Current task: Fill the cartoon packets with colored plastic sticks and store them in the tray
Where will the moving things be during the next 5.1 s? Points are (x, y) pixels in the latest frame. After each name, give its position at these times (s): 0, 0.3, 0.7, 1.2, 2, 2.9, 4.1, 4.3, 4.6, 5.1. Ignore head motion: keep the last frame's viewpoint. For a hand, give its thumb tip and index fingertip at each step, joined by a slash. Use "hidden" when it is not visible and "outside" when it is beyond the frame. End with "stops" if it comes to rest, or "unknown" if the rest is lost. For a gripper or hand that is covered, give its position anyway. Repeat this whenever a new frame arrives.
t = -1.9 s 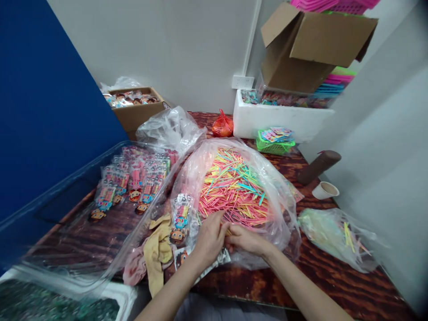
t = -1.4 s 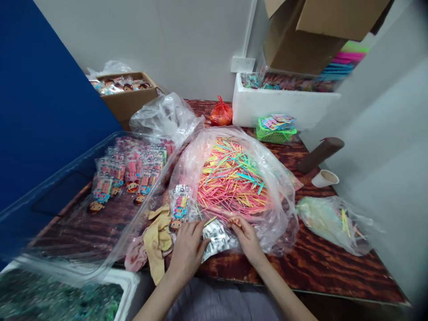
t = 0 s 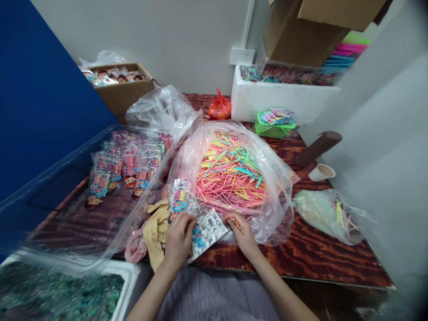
cartoon-printed clear packet: (202, 236) (197, 236) (196, 236) (191, 234) (182, 235) (168, 204) (175, 199) stops
bunch of colored plastic sticks: (235, 223) (234, 222) (234, 222) (241, 204) (202, 204) hidden hidden hidden hidden hidden
bunch of colored plastic sticks: hidden hidden hidden hidden hidden hidden hidden hidden (257, 198) (245, 205)
left hand: (194, 220)/(197, 219) (185, 216)/(190, 213) (184, 215)/(189, 212) (192, 218)/(198, 218) (194, 218)/(199, 216) (180, 196)/(182, 195) (185, 211)/(186, 200) (185, 211)/(186, 201) (182, 213)/(184, 204) (196, 216)/(199, 206)
right hand: (228, 218)/(225, 223) (228, 219)/(224, 223) (228, 218)/(224, 222) (236, 202)/(232, 204) (205, 198)/(203, 189) (201, 209)/(196, 208) (253, 204)/(250, 204) (253, 203)/(250, 202) (253, 202)/(249, 203) (239, 200)/(238, 203)

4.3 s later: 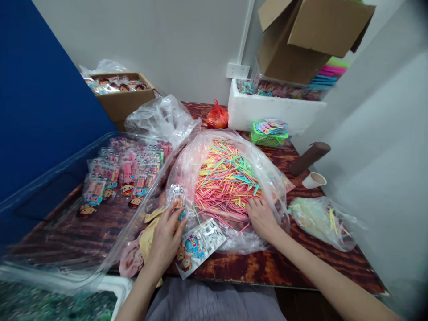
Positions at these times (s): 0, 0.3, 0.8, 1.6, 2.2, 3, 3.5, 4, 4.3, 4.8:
bunch of colored plastic sticks: hidden (255, 206) (244, 213) (239, 208) (231, 219) (230, 226) stops
left hand: (185, 220)/(186, 209) (182, 222)/(184, 212) (196, 225)/(199, 214) (230, 214)/(229, 193) (224, 228)/(220, 205) (215, 235)/(214, 216) (198, 229)/(199, 229) (192, 226)/(197, 221) (188, 225)/(192, 225) (184, 221)/(186, 218)
right hand: (252, 211)/(248, 209) (251, 209)/(247, 211) (239, 208)/(237, 210) (238, 208)/(234, 211) (227, 220)/(223, 222) (227, 225)/(223, 229) stops

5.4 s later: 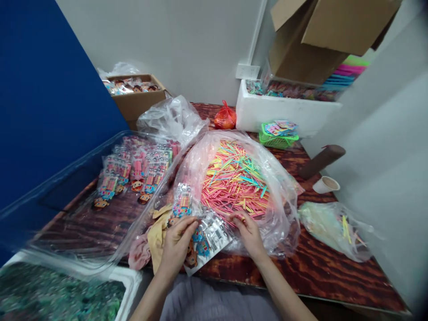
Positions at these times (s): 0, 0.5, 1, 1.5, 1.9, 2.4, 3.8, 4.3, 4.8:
cartoon-printed clear packet: (204, 241) (207, 242) (206, 242) (206, 241) (208, 241) (205, 243) (187, 242) (178, 214) (183, 207)
bunch of colored plastic sticks: (238, 219) (239, 223) (237, 225) (233, 227) (260, 219) (258, 219) (192, 223) hidden hidden
left hand: (196, 224)/(200, 221) (196, 226)/(199, 223) (197, 226)/(199, 223) (196, 226)/(198, 223) (196, 226)/(197, 223) (203, 230)/(206, 228) (188, 227)/(191, 222) (182, 208)/(185, 206) (182, 199)/(179, 190)
right hand: (235, 219)/(231, 220) (235, 222)/(231, 224) (233, 224)/(229, 227) (228, 225)/(224, 228) (254, 222)/(251, 223) (253, 217)/(251, 218) (196, 220)/(190, 218) (198, 220)/(193, 209) (230, 167)/(225, 166)

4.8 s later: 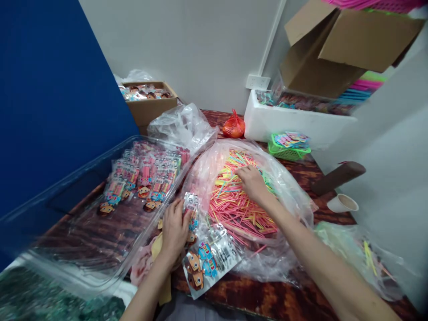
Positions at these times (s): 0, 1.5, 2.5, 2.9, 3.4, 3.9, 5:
cartoon-printed clear packet: (210, 259) (210, 259) (210, 259) (210, 259) (210, 259) (210, 259) (206, 241)
bunch of colored plastic sticks: hidden (253, 162) (253, 244) (251, 251) stops
left hand: (188, 211)/(185, 200) (194, 226)/(196, 216) (256, 251)/(260, 227) (232, 250)/(237, 240) (232, 259)/(237, 246) (218, 249)/(217, 235) (204, 229)/(202, 219)
right hand: (240, 178)/(234, 177) (252, 164)/(250, 169) (247, 244)/(236, 232) (247, 247)/(243, 252) (247, 250)/(243, 252) (247, 251)/(242, 255) (246, 251)/(240, 255)

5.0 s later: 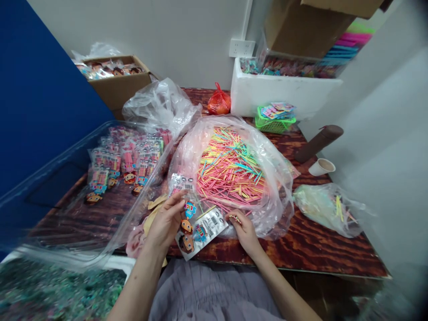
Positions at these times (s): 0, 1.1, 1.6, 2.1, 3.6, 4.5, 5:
cartoon-printed clear packet: (189, 211) (181, 226) (178, 229) (178, 229) (188, 232) (188, 239) (187, 235)
bunch of colored plastic sticks: (235, 218) (233, 219) (233, 219) (239, 211) (224, 183) (203, 195) (200, 201)
left hand: (186, 202)/(185, 194) (181, 207)/(182, 215) (177, 210)/(178, 210) (178, 212)/(181, 211) (192, 213)/(197, 219) (194, 216)/(198, 222) (195, 219)/(200, 222)
right hand: (230, 217)/(226, 220) (229, 217)/(225, 220) (229, 216)/(225, 220) (232, 211)/(228, 212) (220, 182)/(217, 180) (200, 188)/(197, 191) (196, 201)/(195, 203)

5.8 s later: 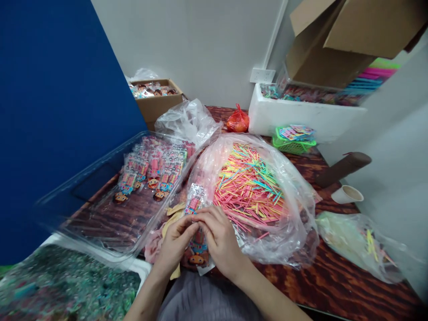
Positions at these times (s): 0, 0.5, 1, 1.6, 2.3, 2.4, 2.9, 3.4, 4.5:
cartoon-printed clear packet: (199, 237) (195, 210) stops
bunch of mostly yellow plastic sticks: hidden hidden hidden (246, 152) (235, 225) (246, 224) (252, 222) (249, 225) (250, 232)
left hand: (198, 224)/(201, 219) (198, 198)/(198, 194) (192, 203)/(193, 195) (191, 212)/(194, 207) (226, 210)/(227, 216) (224, 206)/(223, 212) (239, 217)/(240, 222) (246, 228)/(247, 209) (220, 226)/(222, 231)
right hand: (200, 224)/(190, 220) (238, 173)/(235, 175) (235, 169)/(233, 170) (243, 155)/(245, 158) (232, 226)/(232, 227) (239, 224)/(236, 222) (246, 222)/(242, 224) (244, 227)/(241, 224) (246, 232)/(241, 234)

